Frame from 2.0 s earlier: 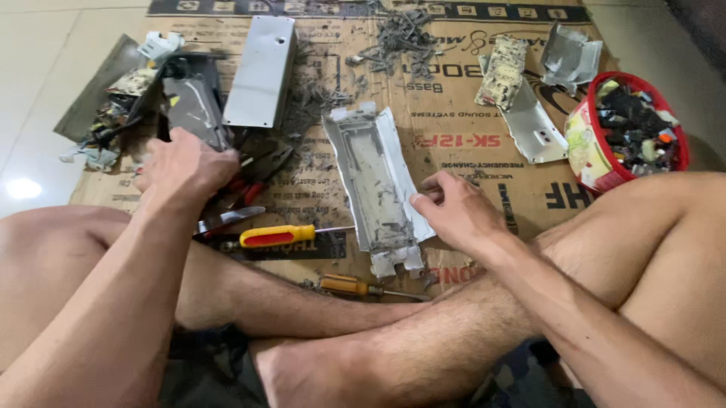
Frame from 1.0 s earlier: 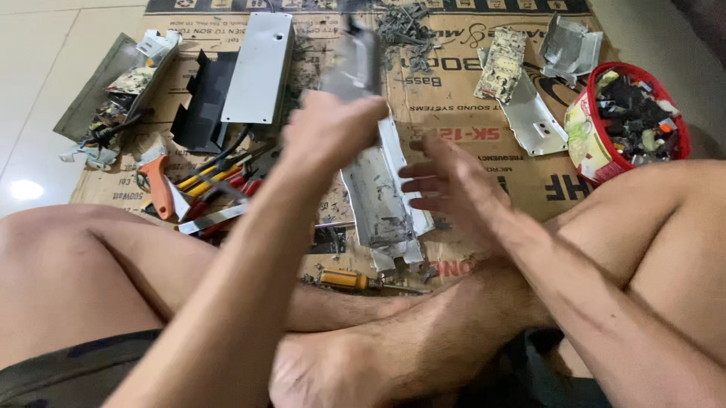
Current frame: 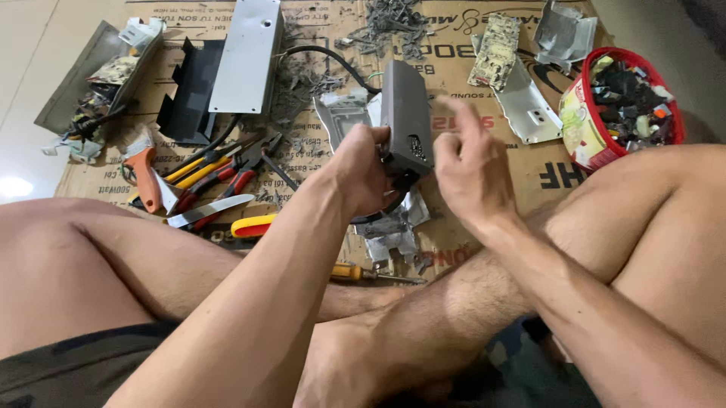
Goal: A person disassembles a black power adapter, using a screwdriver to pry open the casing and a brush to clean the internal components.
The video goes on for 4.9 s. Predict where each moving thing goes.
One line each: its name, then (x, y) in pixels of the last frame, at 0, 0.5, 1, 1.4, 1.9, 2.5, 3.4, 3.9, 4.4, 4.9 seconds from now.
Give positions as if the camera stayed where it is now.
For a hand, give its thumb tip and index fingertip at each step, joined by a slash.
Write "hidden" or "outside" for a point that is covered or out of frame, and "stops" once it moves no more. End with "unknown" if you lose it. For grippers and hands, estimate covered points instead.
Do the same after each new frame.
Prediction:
gray power adapter block with black cables: (406, 116) (403, 118) (406, 115) (408, 105) (405, 115) (421, 102) (409, 114) (403, 114) (420, 115) (410, 125)
yellow and red screwdriver: (255, 226) (255, 226) (255, 226) (255, 226) (255, 226) (255, 226) (318, 221) (265, 226) stops
orange-handled paintbrush: (143, 172) (143, 172) (143, 172) (143, 172) (143, 172) (143, 172) (143, 172) (143, 172) (147, 141) (170, 166)
left hand: (390, 127)/(407, 145) (391, 129)/(410, 142) (393, 123)/(407, 137) (394, 128)/(407, 141) (390, 131)/(412, 144) (435, 101)/(434, 126) (310, 196)/(295, 205) (259, 173)/(245, 182) (187, 187)/(185, 185) (150, 161)/(163, 135)
right hand: (450, 137)/(441, 102) (431, 141)/(422, 122) (437, 135)/(444, 104) (425, 155)/(395, 102) (437, 175)/(417, 126) (438, 115)/(424, 136) (413, 156)/(442, 151) (406, 155)/(417, 159) (449, 143)/(461, 152) (413, 164)/(446, 163)

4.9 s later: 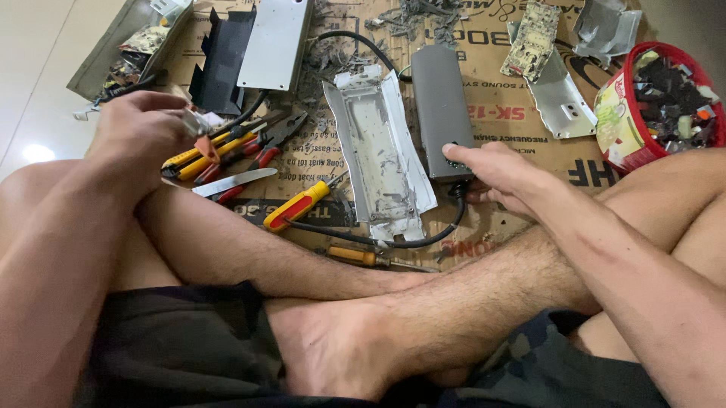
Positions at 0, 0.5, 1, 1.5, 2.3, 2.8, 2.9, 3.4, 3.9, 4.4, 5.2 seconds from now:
gray power adapter block with black cables: (441, 111) (445, 96) (439, 104) (452, 110) (444, 108) (444, 106) (446, 105) (447, 101) (451, 102) (446, 99) (450, 105)
small amber-handled screwdriver: (365, 258) (365, 258) (378, 252) (433, 139) (434, 147) (435, 151) (436, 151) (445, 135) (446, 132) (440, 141) (432, 149)
orange-handled paintbrush: (200, 138) (182, 121) stops
left hand: (181, 132)/(194, 107) (273, 163)/(283, 157) (370, 270)/(350, 262) (440, 152)/(418, 185) (448, 202)/(432, 186) (424, 196)/(427, 157) (428, 197)/(433, 157) (417, 177)/(443, 142) (426, 149)/(444, 136) (433, 148)/(437, 135) (432, 166)/(441, 152)
right hand: (442, 151)/(474, 153) (451, 129)/(475, 140) (439, 172)/(478, 156) (444, 158)/(459, 196) (454, 191)/(463, 206) (431, 169)/(452, 192) (427, 163)/(445, 182) (420, 153)/(433, 165) (432, 159)/(436, 168) (420, 165)/(436, 172) (442, 149)/(456, 160)

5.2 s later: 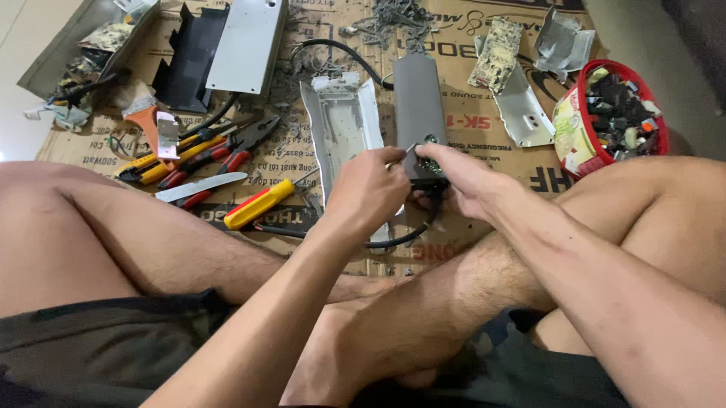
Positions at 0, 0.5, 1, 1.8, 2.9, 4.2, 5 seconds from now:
gray power adapter block with black cables: (419, 113) (420, 114) (444, 101) (444, 111) (437, 87) (462, 90) (462, 90)
pried-open white metal casing: (344, 134) (344, 134) (344, 134) (346, 163) (339, 161) (357, 143) (386, 100)
small amber-handled screwdriver: (404, 155) (416, 155) (386, 168) (310, 190) (307, 190) (356, 218) (356, 218)
orange-handled paintbrush: (144, 120) (144, 120) (144, 120) (144, 120) (144, 120) (144, 120) (128, 112)
left hand: (400, 172)/(410, 158) (403, 179)/(414, 160) (392, 181)/(407, 163) (341, 192)/(322, 187) (322, 189)/(315, 190) (267, 163)/(268, 166) (156, 126)/(138, 134)
right hand: (412, 155)/(426, 166) (417, 154)/(426, 162) (471, 116)/(498, 137) (412, 245)/(422, 214) (464, 118)/(478, 132) (411, 111)/(379, 142) (410, 96)/(367, 111)

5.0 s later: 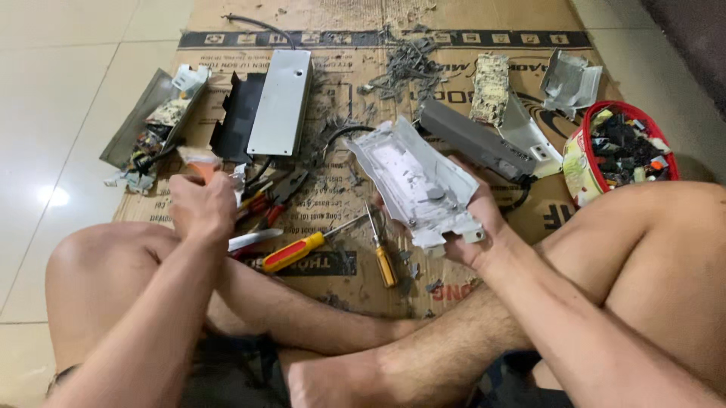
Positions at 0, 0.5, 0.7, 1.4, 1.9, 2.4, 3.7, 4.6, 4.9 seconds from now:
pried-open white metal casing: (414, 181) (425, 191) (410, 185) (418, 208) (405, 214) (401, 211) (387, 175) (408, 151) (417, 145)
yellow and red screwdriver: (301, 248) (301, 248) (301, 248) (301, 248) (301, 248) (301, 248) (301, 248) (292, 207) (276, 213)
orange-handled paintbrush: (202, 170) (371, 184) (411, 219) (409, 220) (317, 140) (345, 156) (206, 169) (205, 183) (205, 183)
left hand: (224, 182)/(209, 188) (347, 178)/(350, 181) (359, 199)/(365, 204) (379, 199)/(372, 184) (326, 129)/(326, 135) (348, 151)/(342, 158) (251, 205)/(259, 177) (297, 225)/(287, 212) (384, 241)/(372, 226)
right hand: (436, 159)/(398, 168) (438, 156)/(412, 167) (444, 163)/(420, 178) (449, 190)/(401, 204) (431, 187)/(397, 214) (413, 181)/(378, 208) (398, 189)/(424, 181) (422, 182)/(428, 181) (449, 180)/(455, 180)

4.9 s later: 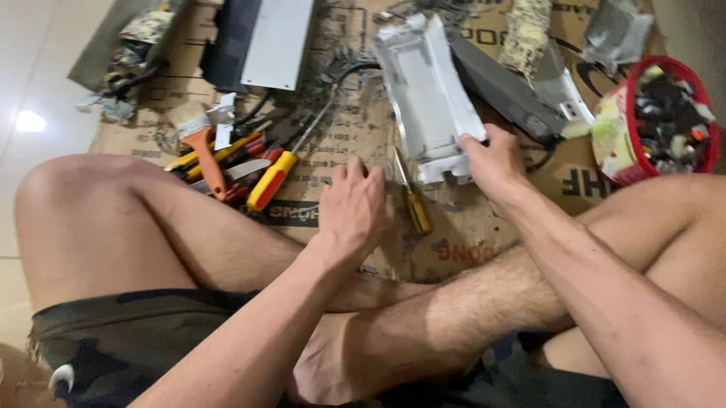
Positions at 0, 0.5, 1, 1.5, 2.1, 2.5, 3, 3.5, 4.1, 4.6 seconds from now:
pried-open white metal casing: (429, 96) (428, 97) (390, 119) (391, 118) (386, 120) (385, 131) (410, 122) (411, 131) (410, 131) (405, 132)
small amber-handled screwdriver: (414, 204) (407, 217) (315, 193) stops
yellow-handled knife: (240, 171) (240, 171) hidden hidden hidden hidden hidden hidden (266, 167) (260, 161)
left hand: (387, 202)/(375, 186) (407, 206)/(391, 212) (292, 150)/(285, 162) (262, 171)/(259, 168) (224, 165)/(223, 167) (224, 156)/(223, 155) (231, 163)/(230, 168) (240, 152)/(234, 162) (241, 160)/(239, 164) (248, 161)/(253, 163)
right hand: (461, 138)/(466, 138) (468, 142)/(474, 137) (436, 163)/(436, 161) (444, 154)/(462, 141) (394, 172)/(456, 127) (439, 161)/(441, 171) (432, 177)/(447, 160) (431, 184)/(447, 162) (415, 190)/(435, 179) (420, 190)/(444, 172)

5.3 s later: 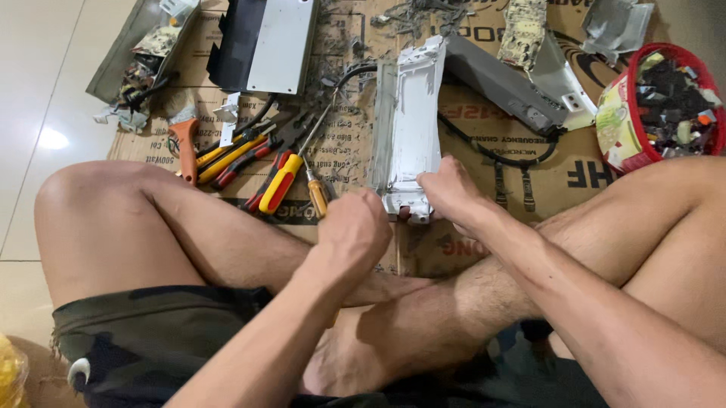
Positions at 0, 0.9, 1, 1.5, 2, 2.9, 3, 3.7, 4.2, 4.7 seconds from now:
pried-open white metal casing: (408, 127) (405, 123) (405, 122) (406, 125) (378, 133) (374, 128) (375, 128) (373, 127) stops
yellow-handled knife: (380, 195) (385, 189) (386, 189) (344, 189) (292, 188) (320, 165) (325, 169) (316, 168) (311, 161) (324, 237)
left hand: (372, 223)/(362, 223) (370, 207)/(369, 212) (373, 214)/(368, 225) (378, 218)/(368, 219) (341, 167)/(341, 181) (368, 172)/(351, 183) (376, 183)/(361, 193) (371, 180)/(355, 190) (357, 173)/(346, 179) (385, 204)/(372, 219)
right hand: (418, 185)/(432, 177) (420, 182)/(434, 168) (417, 184)/(434, 169) (422, 182)/(443, 165) (395, 181)/(412, 179) (420, 203)/(432, 187) (414, 206)/(431, 183) (412, 201)/(437, 175) (418, 203)/(432, 187) (414, 200)/(423, 174)

